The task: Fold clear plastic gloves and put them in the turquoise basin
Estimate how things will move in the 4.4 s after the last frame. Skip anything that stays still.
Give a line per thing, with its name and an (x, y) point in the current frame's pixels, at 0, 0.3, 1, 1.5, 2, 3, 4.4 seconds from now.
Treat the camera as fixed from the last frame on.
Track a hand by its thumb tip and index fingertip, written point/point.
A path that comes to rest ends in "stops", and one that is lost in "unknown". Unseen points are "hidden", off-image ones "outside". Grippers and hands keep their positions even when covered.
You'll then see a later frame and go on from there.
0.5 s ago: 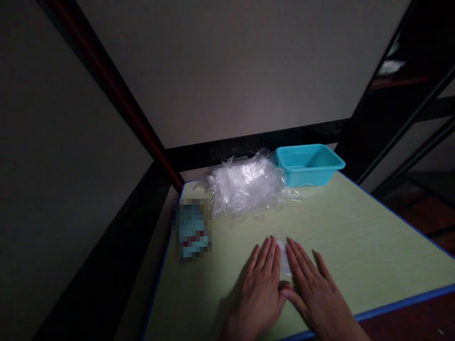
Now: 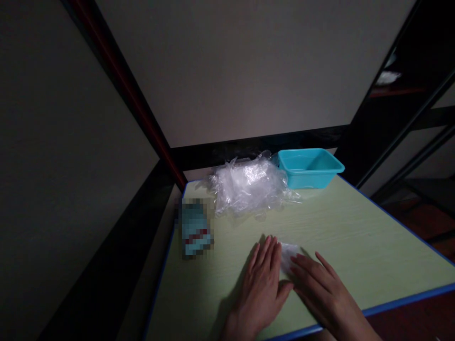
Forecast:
folded clear plastic glove: (287, 259) (286, 256) (286, 255) (286, 262) (283, 252) (283, 249) (325, 201)
left hand: (288, 282)/(282, 244) (289, 283)/(281, 244) (285, 282)/(282, 247) (276, 260)/(276, 253) (280, 252)/(273, 253) (283, 253)/(280, 256) (296, 182)/(303, 172)
right hand: (298, 287)/(288, 269) (297, 282)/(285, 278) (298, 269)/(292, 271) (295, 246)/(294, 256) (296, 248)/(301, 237) (295, 258)/(288, 241) (329, 204)/(324, 194)

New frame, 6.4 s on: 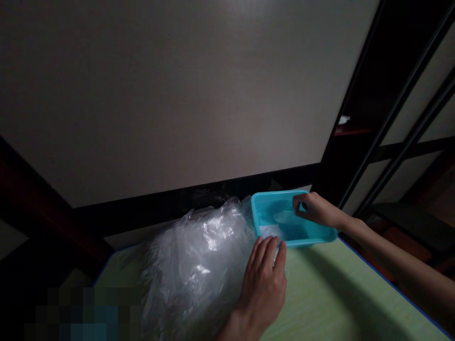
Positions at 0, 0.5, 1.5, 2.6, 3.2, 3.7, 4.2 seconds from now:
left hand: (277, 267)/(287, 245) (277, 269)/(287, 246) (279, 270)/(288, 246) (277, 264)/(286, 239) (282, 275)/(287, 244) outside outside
right hand: (298, 211)/(296, 215) (299, 211)/(297, 216) (294, 219)/(290, 223) (300, 211)/(286, 208) (319, 233)/(311, 231) (266, 292)/(259, 291) (209, 310)/(206, 278)

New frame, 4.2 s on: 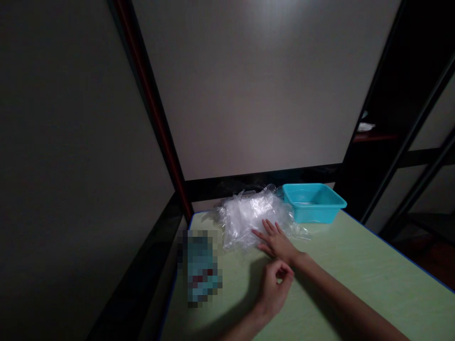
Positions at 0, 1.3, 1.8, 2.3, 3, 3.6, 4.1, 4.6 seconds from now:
clear plastic glove: hidden hidden (257, 219) (265, 213) (296, 258) (304, 276) (309, 277) (321, 252)
left hand: (288, 275)/(293, 278) (286, 271)/(287, 268) (285, 272)/(286, 269) (288, 272)/(287, 267) (290, 268)/(264, 235) (279, 251)/(273, 258) (281, 253)/(273, 256) (278, 237)/(265, 224)
right hand: (258, 246)/(254, 231) (273, 232)/(266, 227) (259, 220)/(257, 212) (272, 194)/(274, 196) (321, 236)/(320, 232) (332, 267)/(330, 261) (329, 259)/(314, 237) (365, 251)/(336, 214)

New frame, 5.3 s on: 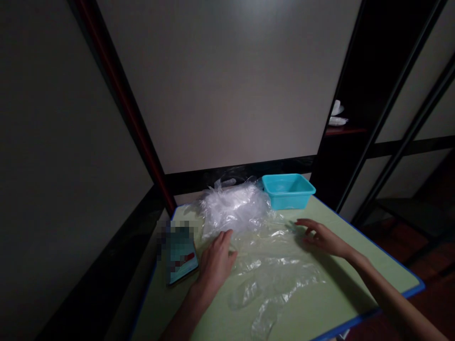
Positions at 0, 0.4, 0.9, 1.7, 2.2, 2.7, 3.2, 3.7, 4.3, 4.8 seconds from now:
clear plastic glove: (274, 272) (273, 274) (275, 275) (275, 281) (278, 284) (268, 282) (270, 284) (273, 276) (269, 284) (270, 283)
left hand: (235, 252)/(236, 235) (284, 273)/(275, 244) (260, 256)/(262, 238) (269, 260)/(258, 237) (270, 258)/(261, 234) (286, 306)/(269, 267) (287, 327)/(272, 280) (285, 334)/(267, 279) (269, 338)/(242, 281) (261, 331)/(245, 282)
right hand: (303, 238)/(293, 225) (272, 242)/(266, 226) (257, 248)/(253, 231) (277, 259)/(272, 233) (287, 249)/(285, 229) (269, 266)/(266, 240) (260, 294)/(256, 260) (292, 278)/(287, 248) (301, 269)/(297, 243) (249, 339)/(241, 278)

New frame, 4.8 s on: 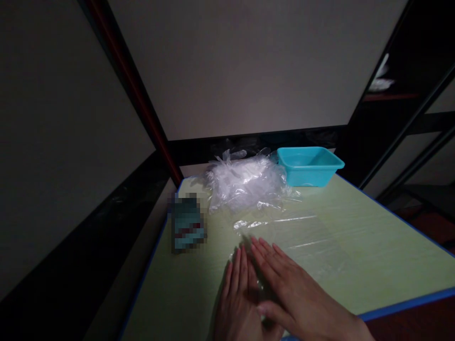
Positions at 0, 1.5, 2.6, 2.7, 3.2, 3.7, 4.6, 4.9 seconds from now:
left hand: (269, 302)/(254, 254) (280, 317)/(252, 254) (255, 282)/(244, 239) (254, 280)/(244, 239) (257, 284)/(243, 242) (255, 282)/(244, 239) (266, 229)/(266, 210) (269, 229)/(266, 210)
right hand: (258, 310)/(250, 249) (316, 256)/(316, 222) (266, 295)/(254, 238) (255, 296)/(245, 239) (266, 286)/(253, 236) (316, 246)/(307, 216) (269, 253)/(263, 217) (285, 245)/(279, 214)

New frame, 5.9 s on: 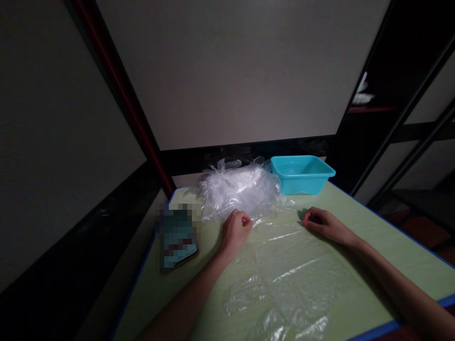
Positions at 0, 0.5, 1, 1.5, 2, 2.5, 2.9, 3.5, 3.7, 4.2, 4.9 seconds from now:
clear plastic glove: (284, 272) (282, 272) (283, 271) (280, 260) (267, 247) (251, 212) (242, 176) (287, 240) (287, 249) (294, 265) (286, 257)
left hand: (248, 221)/(250, 224) (246, 220)/(250, 222) (246, 219)/(249, 221) (244, 214)/(244, 217) (234, 204)/(233, 206) (218, 187)/(217, 189) (191, 167)/(190, 168) (272, 281)/(270, 299) (280, 311)/(275, 318) outside (282, 260)/(288, 258)
right hand: (302, 222)/(305, 225) (303, 228)/(301, 221) (304, 231)/(302, 222) (298, 215)/(304, 217) (288, 207)/(290, 208) (280, 184)/(286, 189) (302, 164)/(301, 172) (330, 242)/(326, 249) (332, 250)/(326, 254) (336, 244)/(332, 250) (296, 252)/(287, 225)

